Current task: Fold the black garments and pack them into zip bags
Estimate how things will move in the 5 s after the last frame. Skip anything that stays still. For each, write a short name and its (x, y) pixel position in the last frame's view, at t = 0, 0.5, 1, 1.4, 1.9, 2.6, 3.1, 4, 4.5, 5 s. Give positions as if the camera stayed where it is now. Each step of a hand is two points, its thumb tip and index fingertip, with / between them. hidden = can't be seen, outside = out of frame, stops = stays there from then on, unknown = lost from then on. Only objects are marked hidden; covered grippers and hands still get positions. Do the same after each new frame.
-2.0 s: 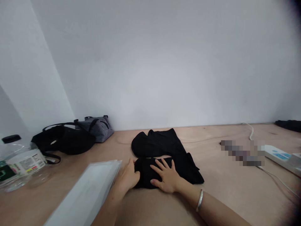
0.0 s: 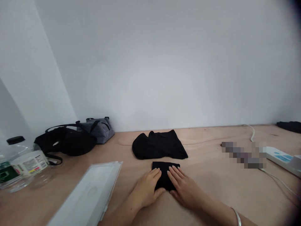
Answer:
black balaclava: (166, 176) (164, 176) (165, 182) (178, 180) (174, 179) (176, 178) (178, 181) (174, 194) (169, 193) (168, 190)
frosted zip bag: (88, 194) (88, 194) (88, 194) (88, 194) (89, 192) (154, 187) (154, 186) (152, 173) (160, 169) (162, 170)
left hand: (165, 190)/(165, 172) (155, 175)/(155, 163) (156, 176)/(161, 170) (126, 174)/(123, 176) (109, 176)/(106, 185) (161, 173)/(164, 179) (162, 169)/(165, 176) (167, 189)/(169, 182) (167, 197)/(173, 179) (162, 194)/(169, 180)
right hand: (172, 192)/(167, 174) (175, 173)/(166, 165) (167, 186)/(159, 174) (168, 179)/(172, 171) (173, 199)/(165, 168) (172, 177)/(166, 164) (168, 189)/(161, 175) (187, 217)/(167, 175) (177, 211)/(165, 175) (174, 210)/(165, 181)

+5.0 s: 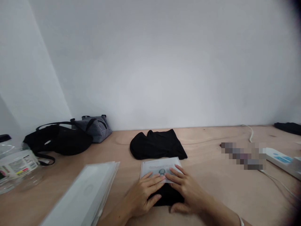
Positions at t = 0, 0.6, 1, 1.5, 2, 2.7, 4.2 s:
black balaclava: (166, 193) (165, 191) (164, 188) (160, 186) (167, 178) (170, 181) hidden
frosted zip bag: (161, 173) (162, 174) (162, 175) (161, 176) (164, 174) (170, 180) (222, 167)
left hand: (160, 198)/(168, 183) (159, 196)/(162, 173) (157, 186)/(162, 174) (138, 198)/(150, 175) (140, 191)/(145, 195) (144, 186)/(144, 195) (148, 167)/(151, 158)
right hand: (173, 216)/(164, 184) (175, 202)/(168, 170) (174, 191)/(165, 171) (163, 195)/(159, 181) (144, 196)/(144, 194) (197, 202)/(197, 205) (182, 156)/(179, 151)

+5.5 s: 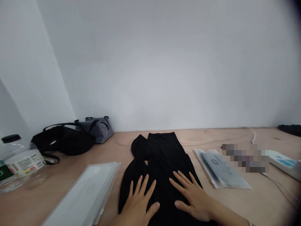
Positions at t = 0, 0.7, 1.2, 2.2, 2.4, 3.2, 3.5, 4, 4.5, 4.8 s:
black balaclava: (162, 190) (164, 193) (164, 193) (161, 197) (161, 204) (161, 189) (159, 186) (162, 184) (173, 182) (172, 181)
left hand: (158, 204)/(156, 182) (151, 166)/(149, 168) (151, 164)/(148, 167) unknown
right hand: (179, 205)/(171, 181) (177, 171)/(174, 162) (176, 171)/(175, 163) outside outside (156, 195)/(154, 177) (146, 206)/(146, 178) (159, 181)/(158, 166) (187, 180)/(190, 165) (186, 173)/(186, 162)

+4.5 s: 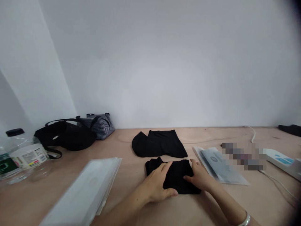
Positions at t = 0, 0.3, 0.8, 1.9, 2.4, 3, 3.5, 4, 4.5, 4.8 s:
black balaclava: (173, 176) (172, 176) (155, 177) (162, 173) (163, 177) (179, 178) (176, 175) (181, 172) (176, 181) (177, 180)
frosted zip bag: (86, 191) (86, 191) (86, 191) (86, 191) (86, 191) (86, 191) (90, 186) (153, 184) stops
left hand: (176, 193)/(173, 162) (168, 197)/(171, 176) (131, 157)/(137, 156) (153, 180)/(158, 163) (155, 173)/(160, 164) (122, 164)/(120, 166) (110, 166)/(107, 173) (161, 170)/(162, 175) (160, 171)/(163, 176) (160, 167)/(164, 174)
right hand: (187, 176)/(190, 162) (185, 169)/(186, 158) (151, 174)/(151, 153) (176, 170)/(169, 166) (168, 179)/(161, 165) (172, 177)/(172, 165) (174, 191)/(168, 166) (175, 169)/(173, 158) (168, 182)/(163, 166) (164, 181)/(160, 166)

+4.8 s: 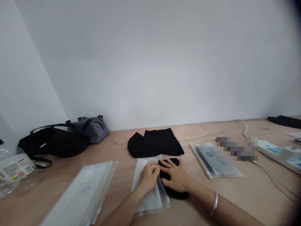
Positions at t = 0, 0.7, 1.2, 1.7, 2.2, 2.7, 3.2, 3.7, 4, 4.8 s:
black balaclava: (174, 179) (168, 200) (160, 187) (158, 186) (159, 184) (159, 180) (162, 176) (161, 176) hidden hidden
frosted zip bag: (150, 185) (161, 168) (155, 166) (156, 168) (155, 169) (158, 173) (159, 172) (160, 174) (161, 178) (163, 171)
left hand: (157, 167)/(160, 174) (164, 191)/(168, 186) (159, 197)/(165, 179) (151, 204)/(157, 178) (149, 184)/(155, 185) (149, 192)/(148, 186) (133, 189)/(133, 195) (135, 186)/(132, 196) (153, 207)/(157, 174) (146, 185)/(152, 166)
right hand: (161, 182)/(156, 166) (176, 222)/(168, 186) (167, 194)/(164, 179) (172, 192)/(164, 178) (173, 187)/(166, 182) (177, 181)/(174, 177) (138, 191)/(139, 191) (187, 188)/(188, 194) (179, 202)/(167, 176) (171, 182)/(155, 175)

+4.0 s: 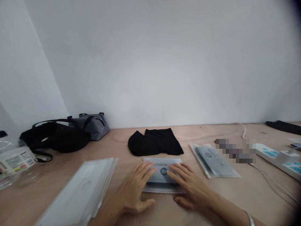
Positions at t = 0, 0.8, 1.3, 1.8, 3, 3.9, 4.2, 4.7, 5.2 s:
black balaclava: (156, 143) (156, 143) (156, 143) (155, 142) (160, 186) (160, 193) (161, 178) (158, 176) (161, 173)
frosted zip bag: (162, 175) (163, 169) (214, 159) stops
left hand: (152, 203)/(158, 171) (146, 182)/(152, 164) (147, 179)/(148, 163) (143, 160)/(148, 154) (152, 194)/(154, 174) (123, 204)/(128, 205) (132, 163)/(135, 163) (136, 170)/(129, 169) (130, 171)/(134, 160)
right hand: (178, 199)/(167, 174) (170, 180)/(155, 173) (200, 158)/(199, 149) (172, 155)/(171, 153) (171, 184)/(167, 167) (214, 211)/(199, 207) (189, 161)/(181, 159) (154, 185)/(152, 168) (146, 189)/(145, 166)

